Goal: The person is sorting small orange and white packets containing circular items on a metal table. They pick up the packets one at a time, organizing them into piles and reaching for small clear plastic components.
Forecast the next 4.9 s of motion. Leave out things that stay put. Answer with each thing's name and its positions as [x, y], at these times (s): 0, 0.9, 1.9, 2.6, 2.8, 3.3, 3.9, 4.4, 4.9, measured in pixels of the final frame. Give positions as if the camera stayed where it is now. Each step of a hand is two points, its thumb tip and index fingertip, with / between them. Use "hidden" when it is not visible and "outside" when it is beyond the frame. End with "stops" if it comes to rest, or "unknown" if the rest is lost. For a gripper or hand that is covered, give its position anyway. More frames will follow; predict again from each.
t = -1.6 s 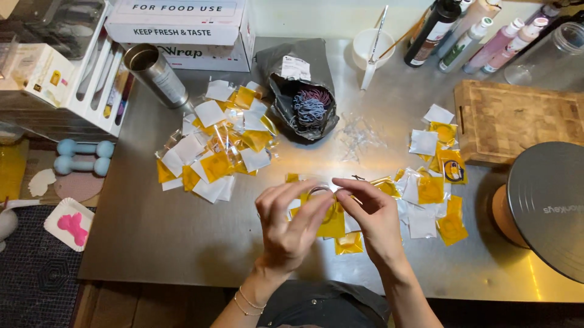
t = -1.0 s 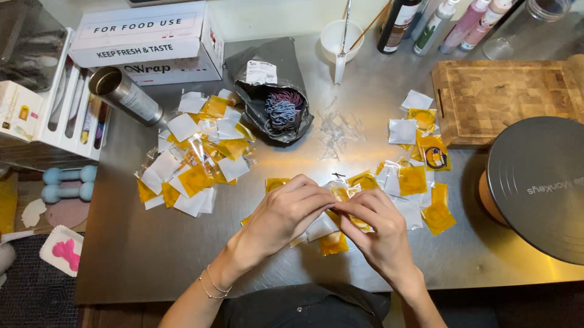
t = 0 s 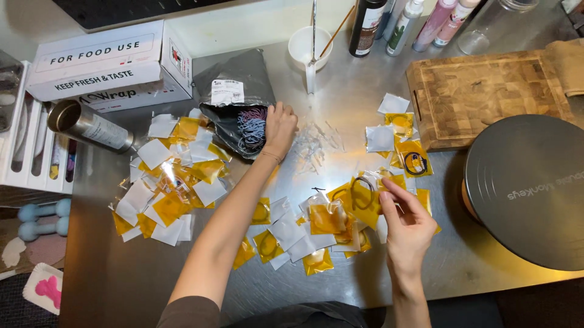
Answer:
orange packet with dark cord loop: [364, 199] [277, 262] [282, 253] [274, 275] [274, 272] [273, 275] [273, 263] [319, 228] [298, 238]
orange packet with pale ring: [171, 208] [171, 208] [171, 208] [171, 208] [171, 208] [171, 208] [171, 208] [171, 208] [186, 216]
left hand: [296, 128]/[293, 123] [263, 231]/[286, 223] [262, 246]/[274, 225] [249, 258]/[263, 243] [244, 256]/[261, 246] [242, 255]/[258, 250] [262, 257]/[247, 239] [198, 212]/[180, 199] [187, 211]/[181, 207]
right hand: [383, 196]/[388, 181] [281, 244]/[275, 228] [300, 230]/[302, 215] [304, 242]/[296, 235] [304, 243]/[295, 239] [304, 252]/[292, 249] [294, 251]/[294, 232] [325, 225]/[327, 217] [284, 219]/[285, 210]

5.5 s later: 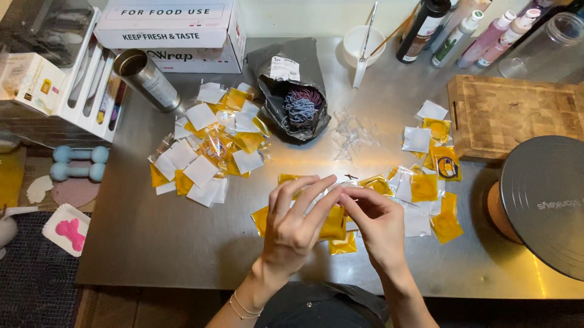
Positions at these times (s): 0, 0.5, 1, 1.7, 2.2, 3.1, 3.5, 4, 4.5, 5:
orange packet with pale ring: [330, 221] [359, 205] [386, 191] [427, 173] [391, 185] [342, 215] [340, 212] [316, 221] [335, 207] hidden
white-backed packet: [201, 170] [201, 170] [201, 170] [201, 170] [201, 170] [201, 170] [201, 170] [201, 170] [196, 174] [269, 185]
left hand: [326, 210]/[335, 187] [359, 202]/[364, 180] [383, 172]/[386, 162] [345, 104]/[344, 104] [388, 164]/[390, 159] [318, 187]/[336, 182] [336, 202]/[337, 182] [310, 214]/[311, 190] [198, 173]/[175, 177] [262, 188]/[260, 178]
right hand: [344, 200]/[340, 192] [360, 202]/[361, 190] [387, 184]/[390, 172] [446, 172]/[445, 164] [414, 164]/[407, 155] [373, 202]/[363, 194] [375, 203]/[361, 193] [336, 217]/[333, 200] [343, 201]/[347, 187] [308, 183]/[302, 168]

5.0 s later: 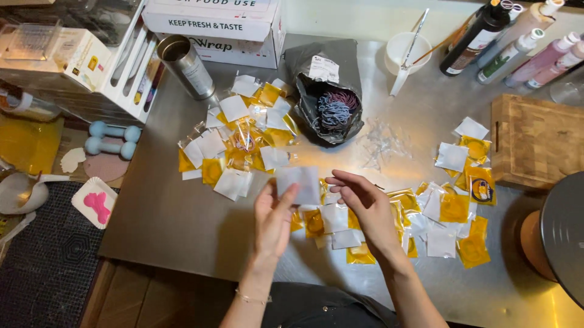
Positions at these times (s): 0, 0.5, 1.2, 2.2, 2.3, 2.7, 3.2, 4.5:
white-backed packet: [298, 185] [376, 226] [401, 221] [447, 191] [442, 186] [404, 200] [377, 220] [367, 205]
left hand: [293, 188]/[292, 178] [385, 218]/[395, 199] [398, 215]/[419, 204] [385, 106]/[387, 103] [400, 101]/[401, 90] [420, 184]/[423, 174] [374, 197]/[383, 185] [365, 201]/[354, 193]
right hand: [342, 189]/[335, 173] [394, 200]/[386, 189] [418, 223]/[419, 206] [486, 185]/[484, 175] [480, 179]/[478, 169] [436, 184]/[429, 172] [408, 204]/[402, 190] [400, 201]/[410, 166]

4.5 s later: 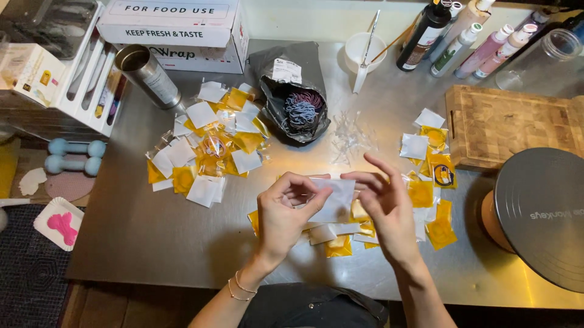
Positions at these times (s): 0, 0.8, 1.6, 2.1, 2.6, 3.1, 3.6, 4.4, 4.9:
white-backed packet: [203, 191] [199, 195] [285, 212] [350, 212] [371, 203] [378, 178] [418, 178] [387, 200] [353, 225]
left hand: [328, 197]/[316, 190] [201, 195]/[181, 187] [282, 209]/[280, 200] [358, 201]/[367, 181] [372, 191]/[387, 179] [384, 146]/[386, 139] [349, 115]/[350, 111] [391, 180]/[394, 172] [345, 206]/[354, 193]
right hand: [358, 193]/[365, 159] [335, 204]/[345, 187] [307, 189]/[300, 182] [365, 201]/[363, 191] [383, 195]/[385, 184] [396, 173]/[397, 159] [446, 175]/[448, 167] [416, 177]/[409, 167] [377, 207]/[373, 190]

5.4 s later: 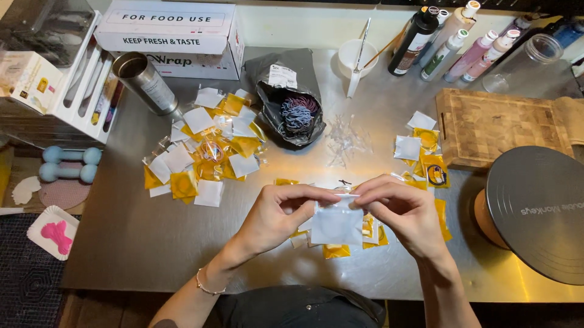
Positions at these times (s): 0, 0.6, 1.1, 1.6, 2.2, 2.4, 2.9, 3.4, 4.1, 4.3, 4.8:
white-backed packet: [337, 220] [321, 216] [320, 212] [299, 212] hidden hidden hidden hidden hidden hidden hidden
white-backed packet: [209, 192] [209, 192] [209, 192] [242, 193] [338, 214] [354, 211] [370, 201] [367, 191] [415, 198] [410, 194] [402, 177]
left hand: [314, 205]/[333, 198] [321, 212]/[320, 200] [246, 200]/[242, 191] [243, 199]/[241, 195] [348, 195]/[353, 177] [356, 198]/[364, 188] [375, 188]/[383, 178] [377, 183]/[382, 171] [346, 120]/[345, 117] [341, 116]/[342, 114] [370, 107]/[370, 110]
right hand: [368, 205]/[360, 202] [333, 216]/[340, 179] [327, 210]/[330, 197] [308, 199]/[303, 192] [354, 197]/[350, 186] [368, 205]/[369, 192] [381, 200]/[384, 187] [380, 187]/[383, 175] [442, 191]/[443, 183] [435, 186]/[435, 180] [433, 171]/[431, 163]

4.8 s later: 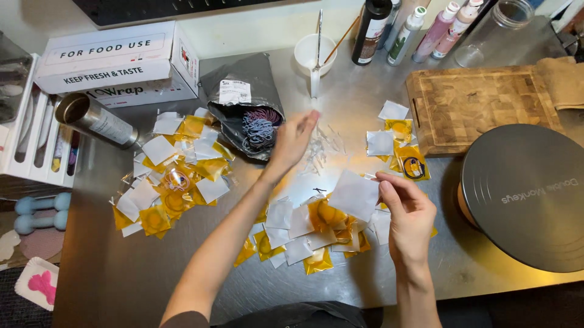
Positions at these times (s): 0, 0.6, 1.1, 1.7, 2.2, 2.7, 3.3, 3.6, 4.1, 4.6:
white-backed packet: [354, 195] [294, 244] [281, 256] [269, 255] [286, 233] [284, 235] hidden hidden hidden hidden
orange packet with ring: [155, 220] [155, 220] [155, 220] [155, 220] [155, 220] [160, 230] [259, 244] [280, 242] [314, 227] [363, 188]
left hand: [316, 120]/[320, 120] [285, 223]/[294, 207] [256, 227]/[275, 225] [268, 248]/[257, 218] [194, 218]/[189, 210] [153, 227]/[148, 224] [230, 243]/[217, 234] [265, 238]/[266, 221] [302, 217]/[312, 201] [313, 115]/[310, 112]
right hand: [384, 186]/[382, 176] [320, 215]/[316, 204] [319, 230]/[306, 228] [291, 244]/[300, 207] [297, 228]/[298, 215] [297, 216]/[301, 203] [267, 224]/[264, 218] [287, 234]/[284, 221] [320, 215]/[319, 203] [381, 189]/[381, 177]

